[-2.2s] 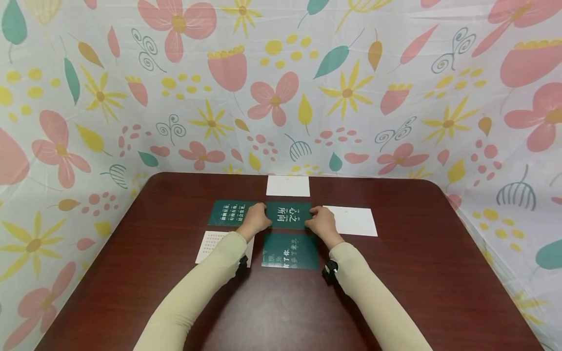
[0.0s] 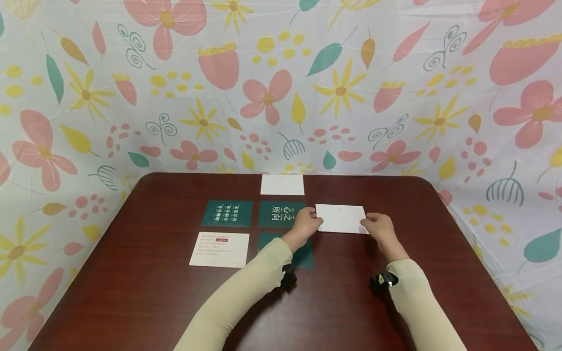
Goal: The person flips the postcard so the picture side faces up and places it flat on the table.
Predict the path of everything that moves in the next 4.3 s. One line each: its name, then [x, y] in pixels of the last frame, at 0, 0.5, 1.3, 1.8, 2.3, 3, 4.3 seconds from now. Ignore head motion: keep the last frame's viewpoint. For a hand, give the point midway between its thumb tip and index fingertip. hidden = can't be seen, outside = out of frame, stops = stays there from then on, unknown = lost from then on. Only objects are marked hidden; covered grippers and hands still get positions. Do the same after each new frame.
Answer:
right hand: [374, 219] [378, 216] [378, 211] [380, 206] [375, 210] [372, 211] [367, 210]

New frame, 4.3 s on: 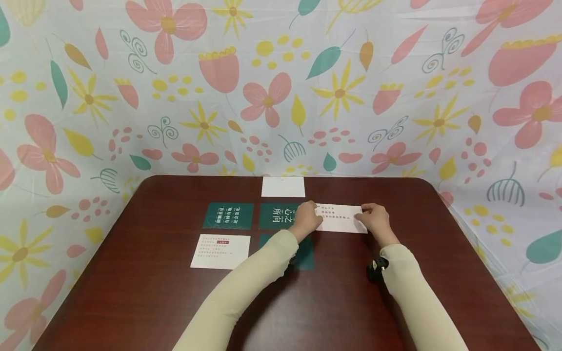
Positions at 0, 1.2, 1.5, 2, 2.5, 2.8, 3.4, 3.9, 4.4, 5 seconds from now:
left hand: [326, 211] [282, 179] [274, 181] [273, 183] [272, 183] [272, 183] [276, 177] [279, 176] [279, 183] [278, 186]
right hand: [368, 211] [326, 181] [319, 183] [316, 185] [317, 185] [317, 183] [320, 178] [321, 175] [320, 180] [314, 188]

